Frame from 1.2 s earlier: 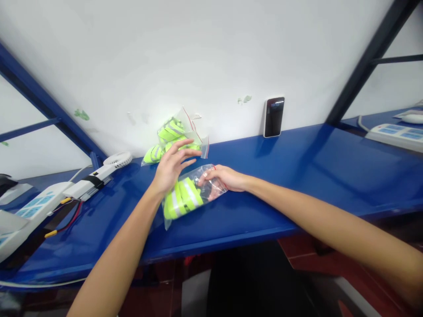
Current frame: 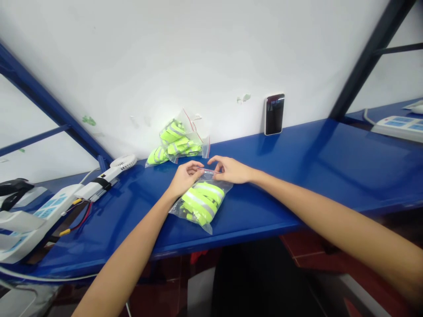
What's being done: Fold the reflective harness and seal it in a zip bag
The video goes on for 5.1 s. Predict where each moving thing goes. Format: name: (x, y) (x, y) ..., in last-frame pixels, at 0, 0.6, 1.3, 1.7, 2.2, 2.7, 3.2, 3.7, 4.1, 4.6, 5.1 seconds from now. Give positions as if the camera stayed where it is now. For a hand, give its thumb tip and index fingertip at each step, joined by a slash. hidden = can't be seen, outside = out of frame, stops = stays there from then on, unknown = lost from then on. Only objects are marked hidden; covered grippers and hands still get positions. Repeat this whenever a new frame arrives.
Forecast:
clear zip bag with neon yellow reflective harness: (202, 201) (203, 200) (203, 200) (204, 200) (205, 201) (200, 200) (198, 198) (199, 199) (200, 199) (201, 200) (204, 173)
left hand: (205, 172)/(203, 168) (204, 168)/(204, 170) (205, 167)/(204, 170) (208, 169)/(207, 171) (209, 171)/(207, 173) (199, 168)/(196, 172) (194, 168)/(191, 173) (200, 169)/(197, 173) (195, 163)/(198, 167) (197, 166)/(199, 171) (166, 155)/(171, 158)
right hand: (214, 177)/(209, 170) (212, 170)/(212, 174) (212, 170)/(211, 174) (210, 171)/(209, 173) (211, 172)/(214, 175) (218, 175)/(222, 176) (219, 175)/(230, 177) (214, 167)/(216, 176) (217, 174)/(218, 179) (218, 175)/(219, 181) (216, 158)/(213, 160)

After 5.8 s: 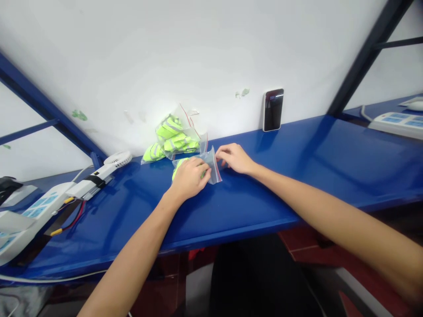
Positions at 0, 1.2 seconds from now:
right hand: (218, 156)/(218, 163) (212, 165)/(212, 172)

